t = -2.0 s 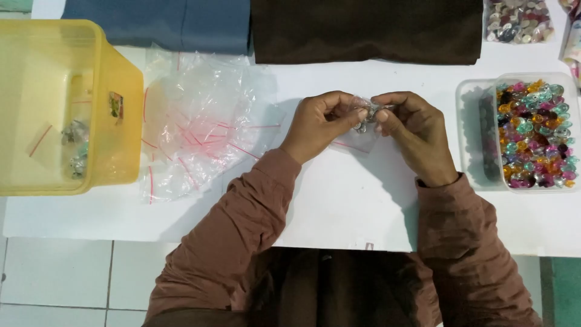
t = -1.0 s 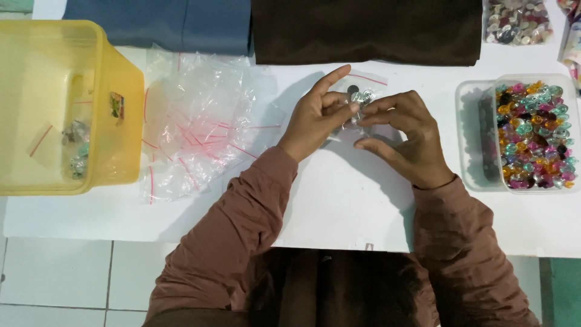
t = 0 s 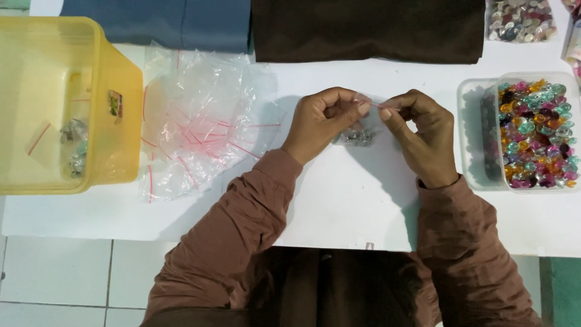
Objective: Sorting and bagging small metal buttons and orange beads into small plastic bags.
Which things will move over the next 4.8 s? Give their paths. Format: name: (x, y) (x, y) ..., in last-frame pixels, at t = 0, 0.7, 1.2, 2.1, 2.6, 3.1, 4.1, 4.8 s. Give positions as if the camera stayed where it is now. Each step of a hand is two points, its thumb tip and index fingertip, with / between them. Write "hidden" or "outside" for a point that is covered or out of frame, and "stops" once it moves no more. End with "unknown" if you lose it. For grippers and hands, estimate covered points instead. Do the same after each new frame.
small zip bag of metal buttons: (360, 125) (364, 131) (368, 119) (395, 114) (395, 113) (408, 98) (377, 88) (382, 87)
left hand: (368, 108)/(370, 103) (369, 112)/(371, 110) (363, 98)/(373, 100) (374, 150)/(383, 123) (376, 153)/(386, 123) (378, 134)/(373, 76) (356, 104)/(361, 84) (367, 117)/(367, 87)
right hand: (380, 108)/(383, 106) (378, 109)/(380, 109) (387, 104)/(384, 106) (415, 88)/(410, 96) (414, 89)/(413, 98) (430, 86)/(430, 95) (379, 111)/(381, 105) (388, 104)/(387, 98)

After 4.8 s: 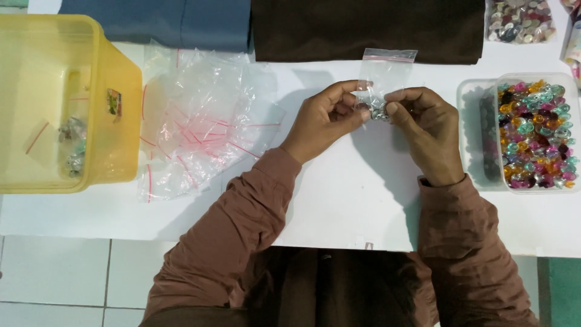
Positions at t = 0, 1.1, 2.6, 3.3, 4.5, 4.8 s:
small zip bag of metal buttons: (382, 86) (382, 87) (385, 92) (370, 125) (359, 104) (367, 102)
left hand: (367, 116)/(367, 86) (366, 114)/(370, 87) (370, 112)/(367, 109) (377, 116)/(377, 108) (341, 83)/(355, 79) (353, 108)/(357, 86)
right hand: (389, 103)/(387, 97) (379, 115)/(384, 113) (393, 101)/(389, 98) (383, 110)/(381, 108) (368, 116)/(369, 115) (363, 118)/(367, 113)

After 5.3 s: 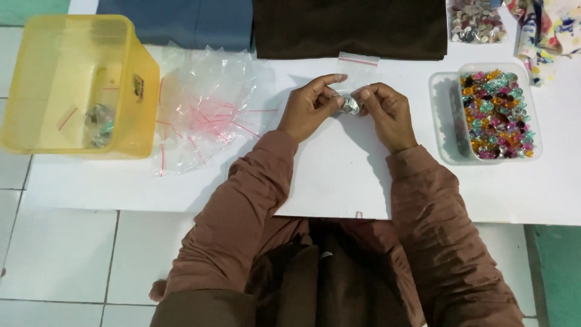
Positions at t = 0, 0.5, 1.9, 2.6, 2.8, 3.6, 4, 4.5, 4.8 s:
left hand: (341, 99)/(343, 78) (336, 102)/(338, 79) (84, 93)/(54, 66) (471, 112)/(496, 97) (472, 91)/(482, 89) (473, 97)/(475, 95) (467, 98)/(467, 104) (479, 101)/(485, 101) (487, 94)/(495, 94)
right hand: (363, 90)/(356, 97) (350, 103)/(350, 96) (185, 130)/(167, 112) (523, 130)/(530, 111) (505, 122)/(505, 105) (491, 106)/(493, 97) (519, 103)/(520, 89) (523, 115)/(522, 102) (496, 118)/(497, 102)

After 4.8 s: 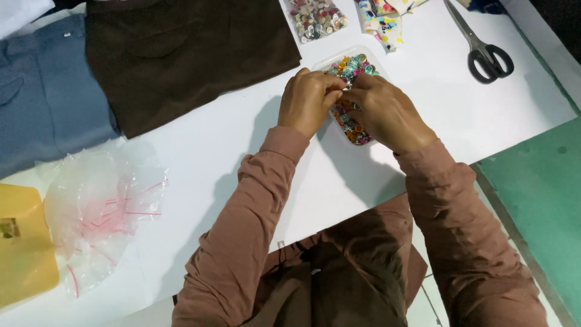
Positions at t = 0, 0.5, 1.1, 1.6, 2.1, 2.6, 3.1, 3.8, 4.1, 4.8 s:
orange bead: hidden hidden (245, 143) (237, 132) (235, 141) (231, 149) stops
pale purple bead: hidden hidden (237, 138) (231, 137) (224, 137) (230, 133) (231, 134) hidden hidden hidden
left hand: (338, 93)/(343, 91) (338, 98)/(340, 89) (231, 137)/(233, 129) (227, 137)/(228, 129) (228, 142)/(228, 126) (223, 143)/(223, 118) (222, 138)/(222, 118) (344, 104)/(351, 95) (338, 92)/(343, 99) (347, 92)/(348, 85)
right hand: (352, 113)/(346, 99) (352, 112)/(349, 98) (247, 147)/(242, 138) (237, 135)/(232, 129) (235, 141)/(230, 135) (234, 134)/(228, 129) (234, 137)/(231, 131) (366, 108)/(356, 93) (356, 100)/(352, 89) (371, 92)/(362, 80)

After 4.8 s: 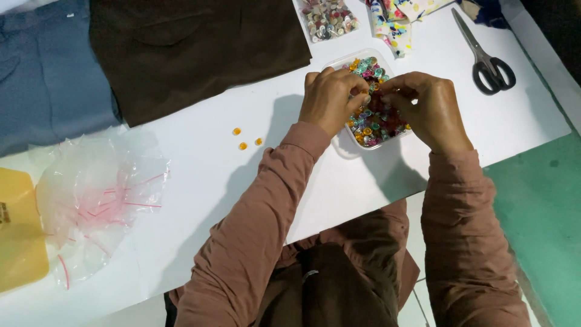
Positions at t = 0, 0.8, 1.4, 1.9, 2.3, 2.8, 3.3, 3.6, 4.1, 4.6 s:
orange bead: hidden hidden (363, 89) (307, 111) (229, 128) (224, 138) (229, 139) stops
left hand: (363, 97)/(365, 90) (360, 106)/(363, 101) (369, 95)/(368, 80) (313, 117)/(310, 102) (229, 133)/(231, 124) (246, 150)/(237, 126) (249, 154)/(238, 116) stops
right hand: (388, 99)/(380, 87) (376, 106)/(367, 99) (374, 104)/(363, 91) (351, 119)/(345, 110) (355, 102)/(344, 97) (254, 132)/(245, 124) (258, 134)/(242, 123) (255, 135)/(242, 123) (253, 135)/(248, 128) (250, 132)/(246, 127)

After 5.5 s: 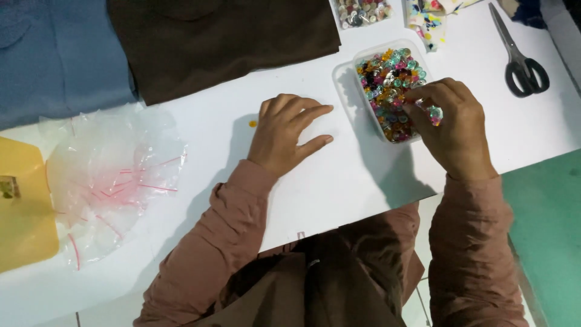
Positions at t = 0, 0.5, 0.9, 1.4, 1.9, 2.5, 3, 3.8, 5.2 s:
orange bead: hidden hidden hidden (316, 109) (256, 118) hidden hidden hidden hidden
orange bead: hidden hidden hidden (385, 106) (269, 110) hidden hidden hidden hidden
left hand: (330, 137)/(329, 111) (388, 131)/(378, 130) (388, 125)/(383, 130) (310, 114)/(312, 113) (253, 122)/(252, 114) (279, 131)/(277, 112) (269, 134)/(265, 110) (266, 140)/(261, 106) (262, 132)/(259, 105)
right hand: (406, 105)/(409, 96) (400, 127)/(392, 120) (407, 121)/(404, 112) (387, 112)/(387, 103) (277, 107)/(273, 101) (289, 122)/(280, 106) (283, 114)/(277, 109) (275, 123)/(270, 120) (271, 125)/(263, 115)

